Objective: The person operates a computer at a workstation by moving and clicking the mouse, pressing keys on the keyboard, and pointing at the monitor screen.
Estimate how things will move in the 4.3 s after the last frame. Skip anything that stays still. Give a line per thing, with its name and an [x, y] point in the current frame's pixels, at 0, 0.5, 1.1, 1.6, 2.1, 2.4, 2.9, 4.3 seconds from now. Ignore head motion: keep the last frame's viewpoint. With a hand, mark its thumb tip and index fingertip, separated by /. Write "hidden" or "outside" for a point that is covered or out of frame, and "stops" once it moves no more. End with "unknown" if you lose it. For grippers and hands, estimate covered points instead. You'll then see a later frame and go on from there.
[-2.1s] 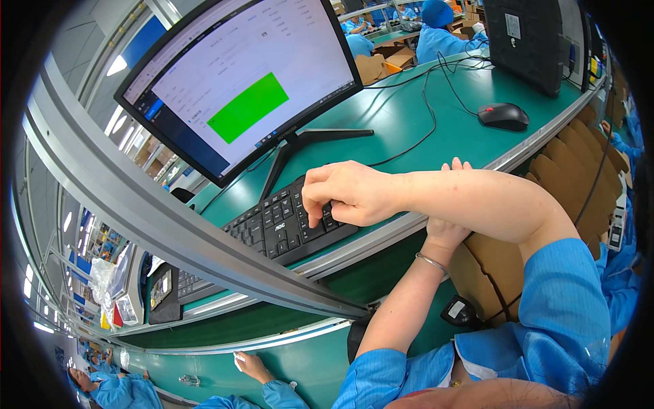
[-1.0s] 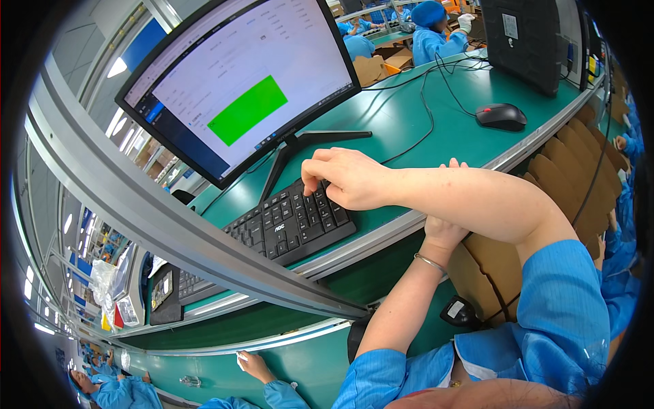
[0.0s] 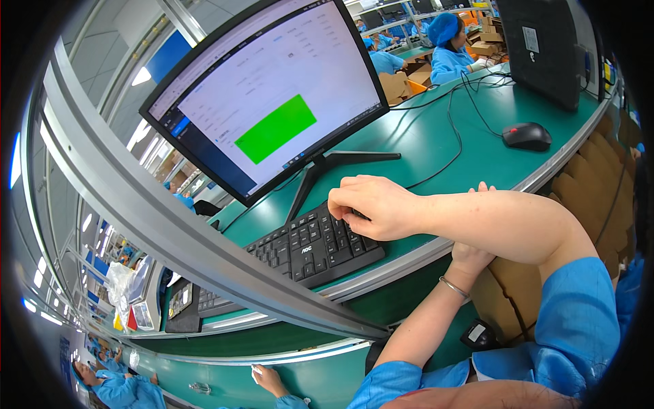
left hand: [501, 219]/[496, 188] [499, 218]/[494, 188] [499, 218]/[494, 187] [500, 217]/[493, 188] [500, 223]/[491, 198] [494, 228]/[491, 210] [380, 311]/[370, 299] [495, 241]/[491, 221]
right hand: [352, 217]/[344, 215] [351, 223]/[344, 218] [351, 206]/[346, 203] [346, 207]/[342, 203] [318, 208]/[311, 207] [333, 199]/[319, 200] [276, 230]/[266, 229] [297, 189]/[264, 153]

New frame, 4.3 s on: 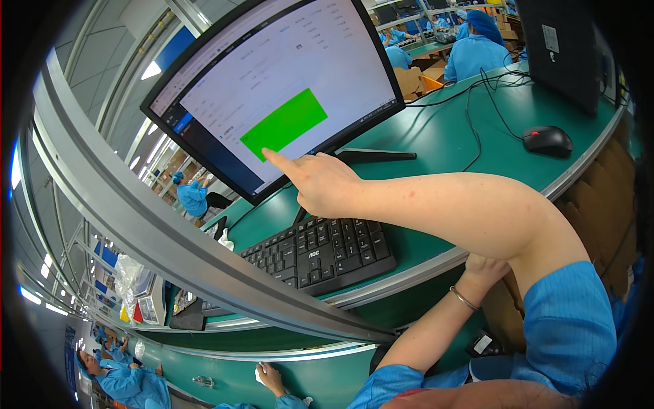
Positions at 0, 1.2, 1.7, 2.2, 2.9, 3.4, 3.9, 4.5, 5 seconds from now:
left hand: [509, 250]/[507, 228] [508, 244]/[515, 224] [512, 234]/[513, 212] [511, 236]/[515, 215] [510, 235]/[515, 214] [511, 234]/[515, 215] [510, 232]/[510, 212] stops
right hand: [305, 189]/[270, 151] [297, 188]/[263, 141] [318, 175]/[306, 169] [354, 215]/[348, 211] [366, 252]/[353, 254] [366, 248]/[355, 254] [370, 195]/[358, 198] [374, 215]/[359, 222] [372, 221]/[354, 229]

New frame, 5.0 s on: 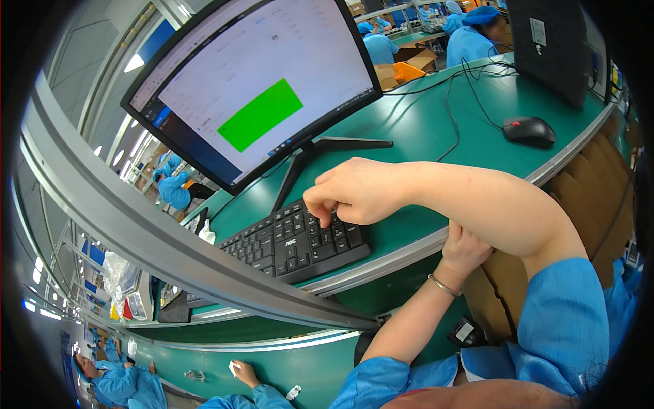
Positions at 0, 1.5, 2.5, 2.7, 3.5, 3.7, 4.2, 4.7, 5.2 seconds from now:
right hand: [347, 209]/[330, 218] [354, 178]/[344, 186] [348, 229]/[339, 238] [352, 214]/[343, 222] [349, 232]/[338, 240] [349, 235]/[340, 245] [347, 237]/[333, 246] [341, 228]/[319, 236] [382, 212]/[363, 219]

